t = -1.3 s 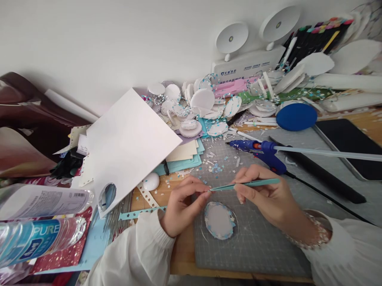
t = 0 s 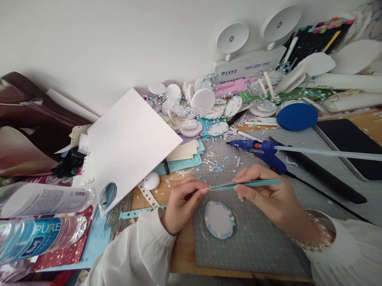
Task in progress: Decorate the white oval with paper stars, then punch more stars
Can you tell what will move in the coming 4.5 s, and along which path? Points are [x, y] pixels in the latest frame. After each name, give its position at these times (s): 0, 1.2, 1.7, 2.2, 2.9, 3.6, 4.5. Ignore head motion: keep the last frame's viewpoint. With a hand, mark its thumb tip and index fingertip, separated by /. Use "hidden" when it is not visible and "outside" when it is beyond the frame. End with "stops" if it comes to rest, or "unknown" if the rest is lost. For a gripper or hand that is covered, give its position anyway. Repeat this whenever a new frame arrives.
teal tweezers: [247, 185] [263, 181] [260, 177] [266, 176] [268, 204] [198, 209] [194, 200]
blue hot glue gun: [260, 149] [260, 149] [260, 149] [260, 149] [260, 149] [260, 149] [273, 160]
right hand: [237, 185]/[240, 189] [248, 180]/[252, 184] [247, 177]/[251, 182] [252, 178]/[259, 185] [253, 199]/[256, 206] [289, 185]/[308, 184] [253, 171]/[263, 179]

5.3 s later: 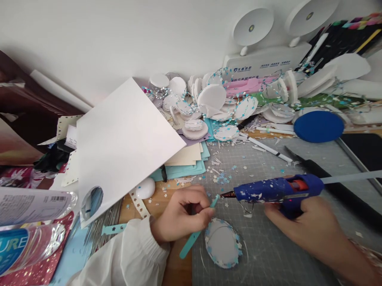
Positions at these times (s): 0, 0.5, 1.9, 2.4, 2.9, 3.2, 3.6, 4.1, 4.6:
teal tweezers: [200, 226] [200, 227] outside [290, 198] [271, 205] [274, 209] [276, 212] [280, 215] [266, 207]
blue hot glue gun: [282, 191] [282, 193] [283, 164] stops
white oval with wire and paper stars: [223, 243] [223, 243] [223, 243] [223, 247] [221, 232] [224, 235] stops
left hand: [219, 210]/[199, 219] [215, 211]/[198, 221] [261, 230]/[264, 270] [230, 228]/[224, 226] [214, 212]/[213, 217] [219, 217]/[217, 221] stops
right hand: [266, 202]/[279, 218] [266, 200]/[269, 198] outside [269, 192]/[273, 198] [258, 202]/[262, 208] [255, 204]/[263, 214] [256, 206]/[264, 220] [261, 209]/[263, 218] [250, 204]/[255, 208]

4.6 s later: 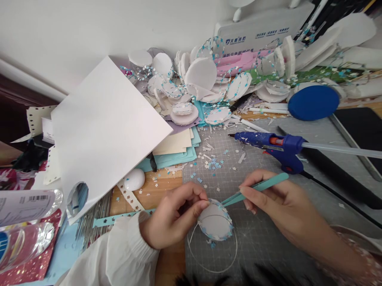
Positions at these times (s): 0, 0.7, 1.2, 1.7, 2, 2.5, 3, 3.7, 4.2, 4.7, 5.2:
teal tweezers: [255, 190] [249, 191] [256, 194] [275, 179] [264, 181] [235, 186] [251, 183] [254, 191] [252, 193] [200, 205] [192, 218]
white oval with wire and paper stars: [215, 221] [216, 221] [214, 224] [213, 223] [214, 222] [216, 233] stops
left hand: [208, 203]/[206, 208] [208, 203]/[206, 208] [207, 204]/[205, 209] [209, 204]/[206, 210] [208, 203]/[217, 204] [185, 181]/[195, 178] [191, 184]/[197, 182] [200, 194]/[207, 195] [203, 195]/[208, 197] [199, 199]/[204, 219] [190, 190]/[192, 206]
right hand: [240, 188]/[244, 192] [238, 186]/[241, 193] [238, 191]/[244, 196] [256, 175]/[262, 175] [243, 178]/[252, 183] [220, 184]/[228, 189] [235, 182]/[248, 188] [237, 193]/[254, 195] [238, 192]/[250, 197] [214, 235]/[213, 246] [226, 215]/[216, 214]

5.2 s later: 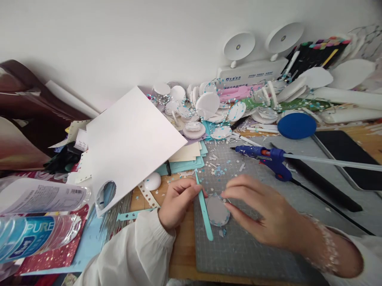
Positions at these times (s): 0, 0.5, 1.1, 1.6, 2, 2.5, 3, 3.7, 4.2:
teal tweezers: [204, 207] [192, 203] [198, 211] [200, 211] [203, 214] [202, 214] [203, 213] [203, 203] [216, 206]
blue hot glue gun: [266, 156] [266, 156] [265, 156] [265, 172] [264, 179] [263, 179] [272, 161] [265, 155] [265, 155]
left hand: [202, 184]/[204, 199] [195, 179]/[194, 195] [208, 193]/[193, 207] [210, 195]/[192, 206] [208, 203]/[193, 207] [208, 204]/[193, 207] [209, 201]/[193, 208] [197, 180]/[204, 193] [202, 183]/[189, 206]
right hand: [230, 203]/[222, 202] [233, 208]/[250, 226] [262, 170]/[269, 167] [251, 183]/[264, 193] [255, 188]/[255, 189] [255, 188]/[253, 187] [259, 168]/[264, 169] [256, 207]/[238, 199] [220, 207]/[205, 199]

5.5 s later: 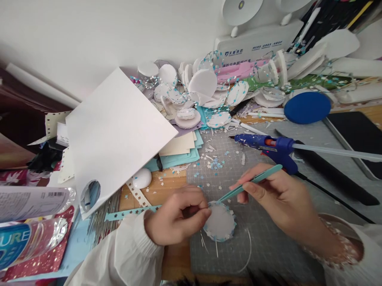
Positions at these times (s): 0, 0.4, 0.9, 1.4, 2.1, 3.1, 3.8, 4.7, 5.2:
teal tweezers: [248, 184] [248, 185] [249, 185] [244, 183] [242, 186] [237, 188] [246, 176] [227, 190] [227, 190]
white oval with wire and paper stars: [219, 222] [221, 223] [221, 223] [223, 225] [223, 227] [224, 227] [220, 223] [212, 213] [212, 213]
left hand: [210, 209]/[196, 223] [211, 209]/[197, 223] [212, 210]/[198, 226] [212, 212]/[198, 228] [214, 214]/[199, 229] [215, 218]/[199, 232] [211, 208]/[196, 223] [207, 201]/[187, 208] [205, 199]/[188, 208]
right hand: [241, 181]/[240, 185] [241, 181]/[240, 188] [242, 182]/[241, 188] [244, 179]/[240, 183] [236, 181]/[235, 185] [234, 182]/[232, 186] [240, 174]/[239, 176] outside unknown

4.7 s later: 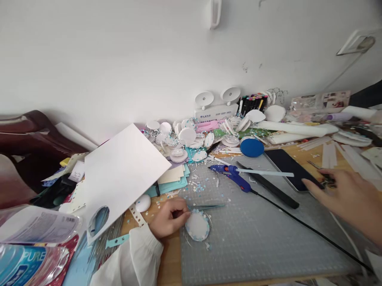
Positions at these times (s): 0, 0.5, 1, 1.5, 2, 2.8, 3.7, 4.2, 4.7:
black smartphone: [291, 168] [288, 169] [286, 169] [291, 176] [291, 177] [292, 177] [290, 178] [289, 176] [288, 174]

